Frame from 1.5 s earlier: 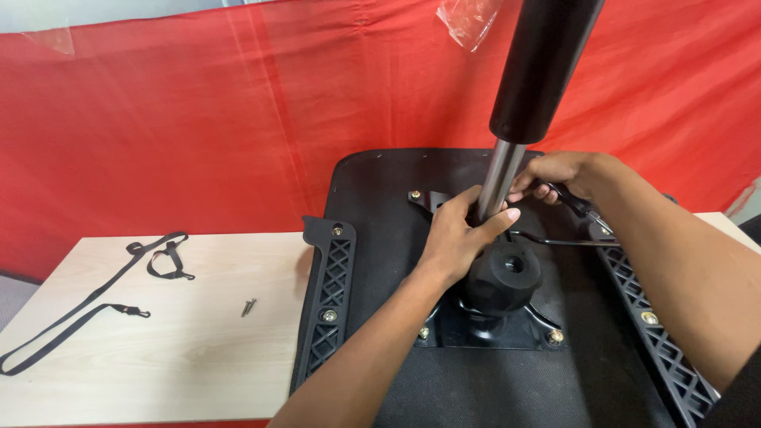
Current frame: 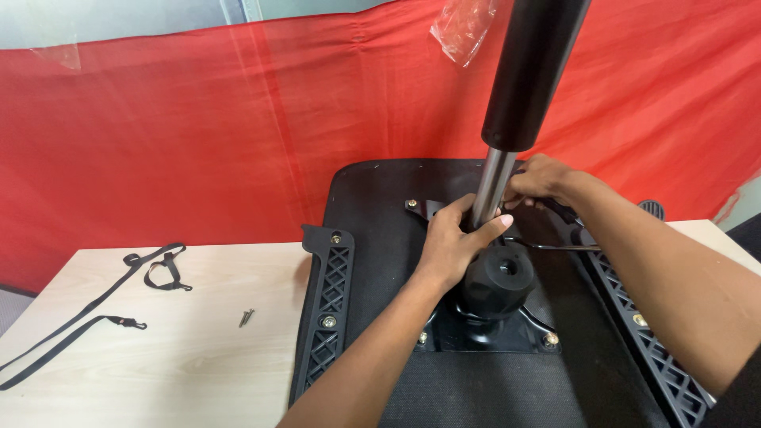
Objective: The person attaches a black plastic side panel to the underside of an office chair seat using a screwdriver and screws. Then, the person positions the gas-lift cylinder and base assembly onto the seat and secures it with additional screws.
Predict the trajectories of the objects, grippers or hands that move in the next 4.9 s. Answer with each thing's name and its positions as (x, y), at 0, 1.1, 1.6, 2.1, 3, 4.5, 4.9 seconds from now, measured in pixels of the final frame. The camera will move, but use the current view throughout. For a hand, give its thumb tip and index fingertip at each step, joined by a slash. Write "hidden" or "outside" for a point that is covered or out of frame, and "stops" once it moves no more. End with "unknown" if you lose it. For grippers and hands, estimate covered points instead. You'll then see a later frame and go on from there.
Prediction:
black-handled screwdriver: (566, 214) (580, 138) (580, 137) (577, 126) (563, 135) stops
left hand: (510, 220)/(495, 225) (472, 177)/(490, 183) (510, 198)/(509, 190) (503, 201)/(507, 194) stops
right hand: (506, 195)/(509, 200) (574, 99)/(579, 79) (580, 102)/(601, 76) (580, 91)/(610, 64) (561, 104)/(589, 79) (570, 96)/(584, 79) (580, 95)/(582, 74)

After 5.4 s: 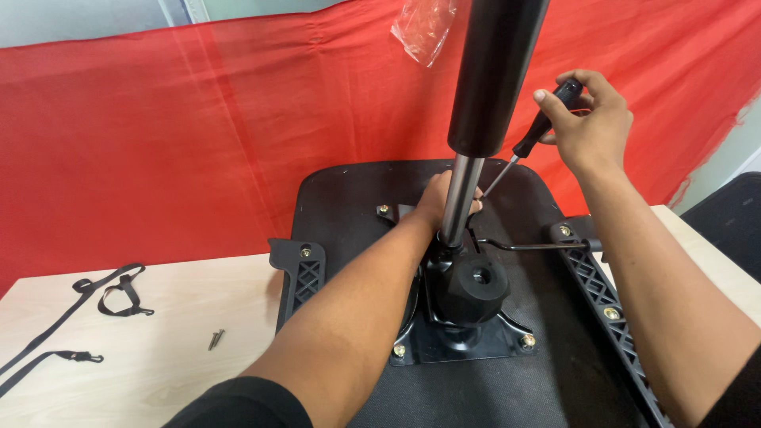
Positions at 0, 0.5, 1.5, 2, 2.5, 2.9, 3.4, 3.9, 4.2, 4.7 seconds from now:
black-handled screwdriver: (531, 137) (529, 134) (509, 128) (512, 133) (510, 134) (510, 129) (503, 141) hidden hidden hidden
right hand: (540, 96)/(558, 86) (544, 95)/(555, 81) (497, 105)/(520, 77) (504, 109)/(525, 66) (510, 108)/(516, 66) (495, 103)/(505, 70) (500, 89)/(497, 74) (493, 89)/(494, 76) (496, 95)/(499, 85) (489, 94)/(501, 70)

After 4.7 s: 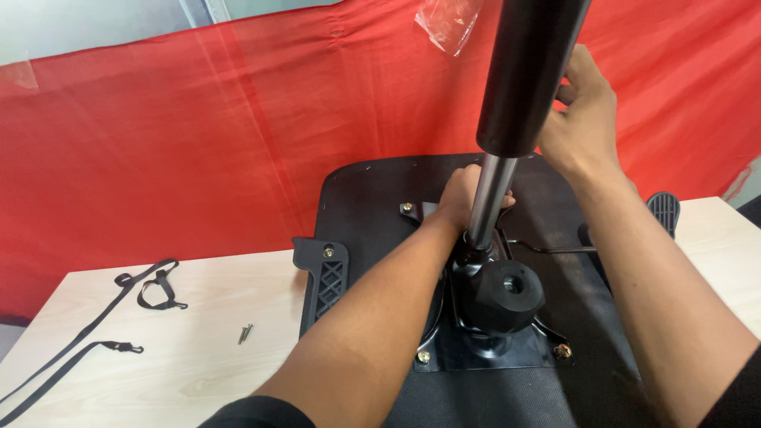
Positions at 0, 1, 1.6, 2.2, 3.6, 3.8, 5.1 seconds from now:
right hand: (519, 85)/(533, 58) (527, 90)/(542, 54) (517, 96)/(539, 46) (535, 89)/(536, 74) (518, 99)/(537, 56) (540, 79)/(557, 74) (524, 79)/(541, 51)

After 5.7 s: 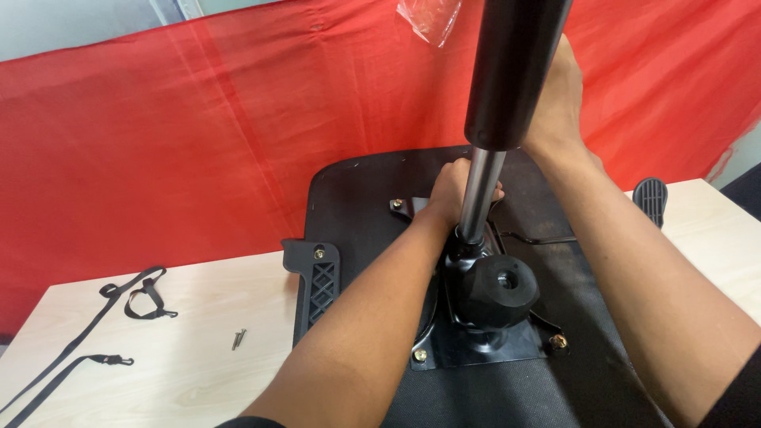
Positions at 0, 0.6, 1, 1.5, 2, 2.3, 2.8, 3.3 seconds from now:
right hand: (504, 64)/(512, 58) (502, 80)/(510, 65) (498, 82)/(515, 41) (519, 73)/(529, 34) (518, 66)/(552, 42) (509, 69)/(541, 48) (512, 75)/(548, 44) (511, 75)/(516, 54)

